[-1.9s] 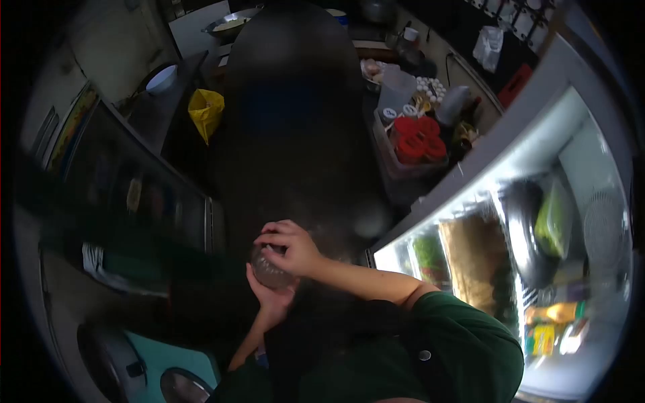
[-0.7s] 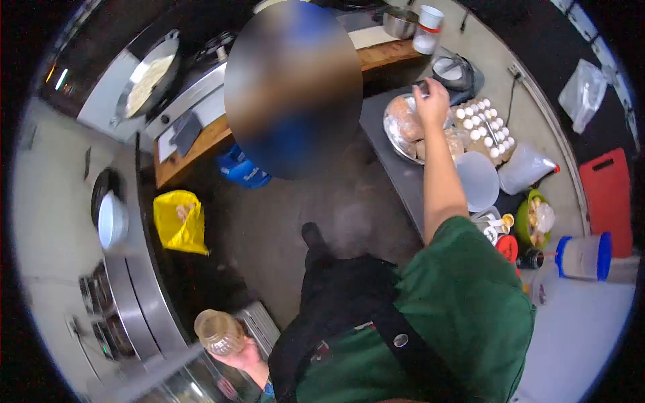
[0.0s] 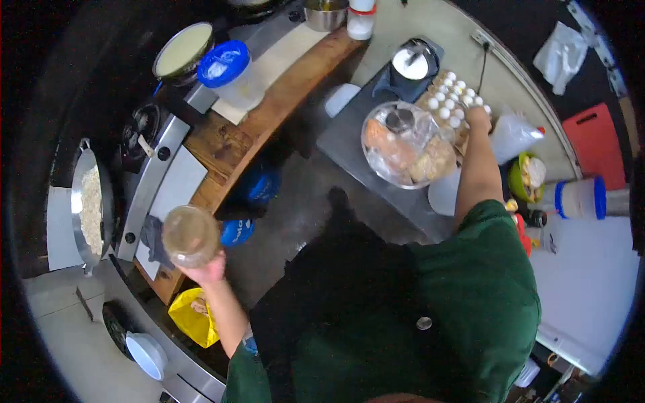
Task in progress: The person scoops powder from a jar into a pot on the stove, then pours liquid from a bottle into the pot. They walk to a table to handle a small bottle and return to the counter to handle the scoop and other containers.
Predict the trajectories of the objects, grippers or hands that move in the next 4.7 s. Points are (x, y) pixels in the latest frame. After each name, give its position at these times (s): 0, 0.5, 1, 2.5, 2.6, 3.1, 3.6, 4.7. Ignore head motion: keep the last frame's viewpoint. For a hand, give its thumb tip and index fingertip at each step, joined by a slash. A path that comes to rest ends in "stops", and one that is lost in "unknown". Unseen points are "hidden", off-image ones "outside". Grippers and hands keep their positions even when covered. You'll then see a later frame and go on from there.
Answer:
ribbed glass jar of brown powder: (190, 236) (245, 132) (347, 127) (328, 185) (285, 187) (153, 149) (144, 124) (149, 83)
white scoop with yellow measuring spoon end: (506, 208) (506, 208) (506, 208) (421, 189) (391, 181) (224, 68) (156, 90) (179, 48)
left hand: (171, 250)/(178, 223) (232, 128)/(256, 117) (336, 101)/(362, 114) (282, 182)/(319, 160) (241, 191)/(273, 165) (129, 162)/(147, 140) (120, 130)/(139, 114) (127, 86)/(146, 78)
right hand: (470, 103)/(474, 105) (456, 83)/(458, 79) (508, 237)/(510, 237) (436, 183)/(422, 157) (386, 187)/(369, 164) (215, 68)/(211, 54) (145, 72)/(132, 81) (167, 30)/(163, 35)

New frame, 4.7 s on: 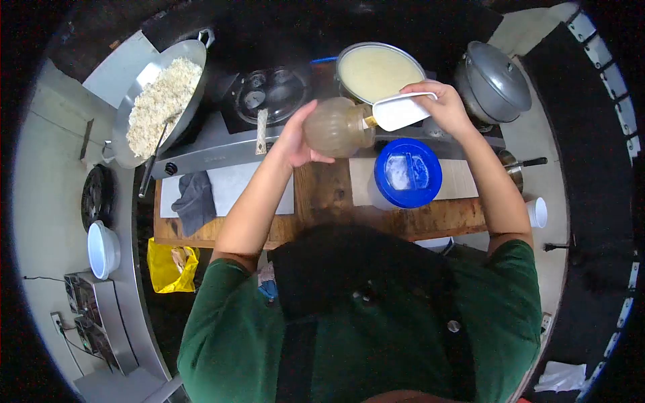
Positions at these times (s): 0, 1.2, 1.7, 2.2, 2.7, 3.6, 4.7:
ribbed glass jar of brown powder: (338, 128) (342, 109) (346, 103) (345, 100) (338, 108) (339, 112) (356, 119)
white scoop with yellow measuring spoon end: (396, 112) (414, 102) (413, 105) (421, 92) (417, 72) (444, 82) (407, 117)
left hand: (311, 98)/(338, 109) (315, 86)/(343, 95) (319, 83)/(345, 90) (314, 83)/(343, 88) (309, 93)/(337, 95) (311, 96)/(339, 99) (335, 93)/(356, 106)
right hand: (418, 96)/(407, 91) (431, 99)/(428, 91) (432, 101)/(430, 89) (437, 91)/(434, 84) (442, 73)/(435, 65) (467, 89)/(458, 76) (425, 108)/(417, 102)

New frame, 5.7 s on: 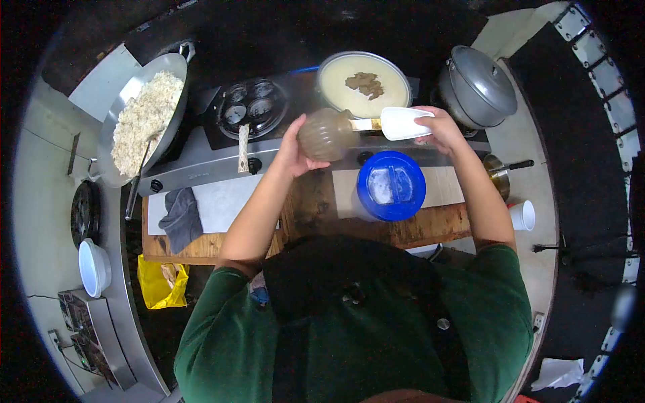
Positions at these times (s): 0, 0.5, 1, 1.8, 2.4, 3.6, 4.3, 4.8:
ribbed glass jar of brown powder: (328, 135) (327, 134) (326, 130) (322, 134) (339, 121) (281, 199) (375, 301) (423, 388)
white scoop with yellow measuring spoon end: (399, 123) (402, 122) (412, 94) (418, 97) (402, 110) (423, 139) (441, 338) outside
left hand: (305, 112)/(329, 122) (302, 112)/(325, 121) (299, 112)/(325, 117) (292, 117)/(319, 120) (310, 110)/(341, 107) (258, 191)/(294, 183) (380, 280)/(394, 307) (425, 381)/(433, 390)
right hand: (415, 125)/(409, 111) (420, 117)/(413, 106) (427, 98)/(425, 90) (440, 99)/(433, 90) (431, 115)/(418, 104) (443, 156)/(444, 139) (433, 356)/(433, 350) outside

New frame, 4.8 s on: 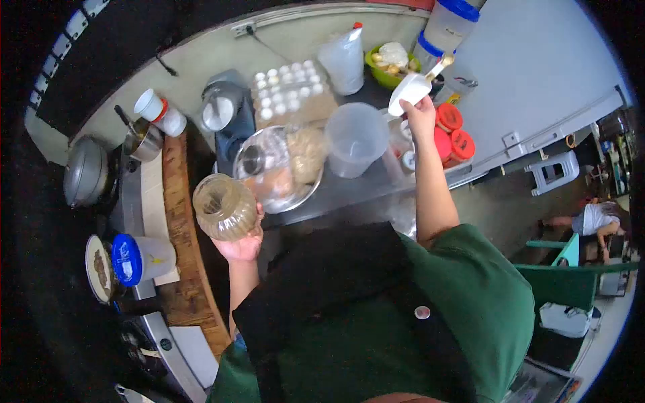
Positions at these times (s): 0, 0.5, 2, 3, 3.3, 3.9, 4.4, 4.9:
ribbed glass jar of brown powder: (225, 207) (281, 181) (269, 185) (212, 237) (237, 224) (348, 166) (443, 136) (456, 145)
round metal jar lid: (252, 159) hidden hidden hidden (225, 228) (384, 154) (476, 131) (480, 137)
white scoop with yellow measuring spoon end: (414, 89) (398, 117) (394, 113) stops
left hand: (205, 214)/(234, 186) (267, 179)/(295, 156) (251, 181)/(276, 155) (181, 232)/(199, 216) (212, 195)/(240, 193) (329, 143)/(357, 138) (437, 116)/(454, 117) (457, 116)/(465, 118)
right hand: (401, 100)/(407, 91) (414, 116)/(409, 108) (422, 105)/(417, 90) (222, 178)/(203, 163) (223, 243)/(194, 221) (385, 161)/(385, 134) (488, 127)/(486, 107) (489, 133)/(491, 114)

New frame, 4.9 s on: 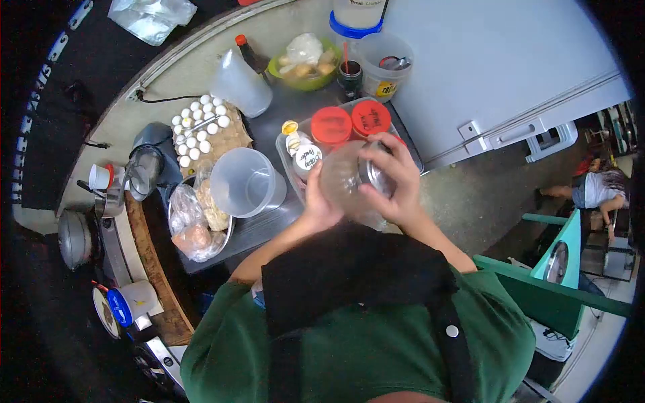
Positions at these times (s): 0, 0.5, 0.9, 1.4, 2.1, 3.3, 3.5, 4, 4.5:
ribbed glass jar of brown powder: (352, 179) (377, 108) (377, 107) (380, 109) (380, 109) hidden hidden hidden hidden
round metal jar lid: (377, 171) (383, 98) (383, 100) (384, 101) (384, 101) hidden hidden hidden hidden
white scoop with yellow measuring spoon end: (293, 136) (293, 136) (293, 136) (293, 136) (297, 124) (126, 254) (113, 283) (111, 301) (115, 286)
dark sauce bottle with red cap and yellow label: (254, 59) (254, 59) (257, 59) (206, 163) (182, 370) (154, 362) (147, 351) (144, 347) (144, 344)
left hand: (321, 159)/(350, 147) (266, 42)/(258, 37) (250, 34)/(244, 34) (153, 3)/(141, 7) (154, 399)/(150, 392) (137, 373)/(138, 367) (133, 366)/(134, 361) (131, 359)/(131, 353) (135, 342)/(133, 344)
right hand: (360, 187)/(363, 152) (373, 100)/(378, 78) (369, 105)/(375, 81) (323, 130)/(318, 121) (296, 119)/(294, 109) (102, 258)/(101, 252) (94, 291)/(95, 292) (102, 320)/(101, 318) (105, 288)/(106, 286)

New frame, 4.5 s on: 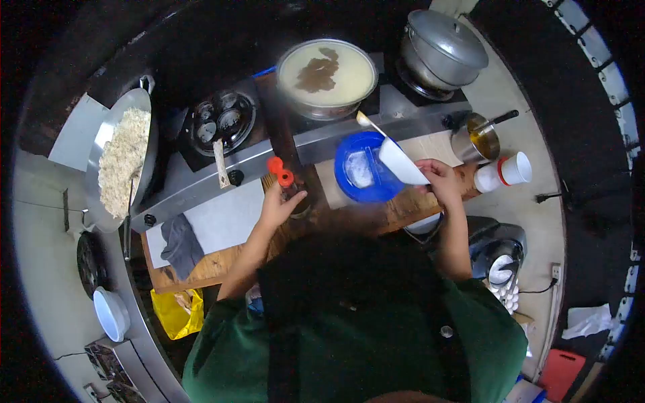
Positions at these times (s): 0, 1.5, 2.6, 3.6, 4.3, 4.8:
white scoop with yellow measuring spoon end: (397, 158) (369, 66) stops
dark sauce bottle with red cap and yellow label: (291, 193) (243, 74) (241, 54) (238, 51) (263, 88) (243, 84)
left hand: (303, 190)/(296, 176) (288, 68)/(285, 55) (285, 51)/(288, 46) (284, 45)/(288, 40) (295, 66)/(280, 48) (287, 68)/(283, 58)
right hand: (420, 169)/(417, 162) (398, 63)/(393, 62) (397, 59)/(390, 61) (398, 57)/(389, 62) (394, 55)/(388, 48) (399, 55)/(392, 52)

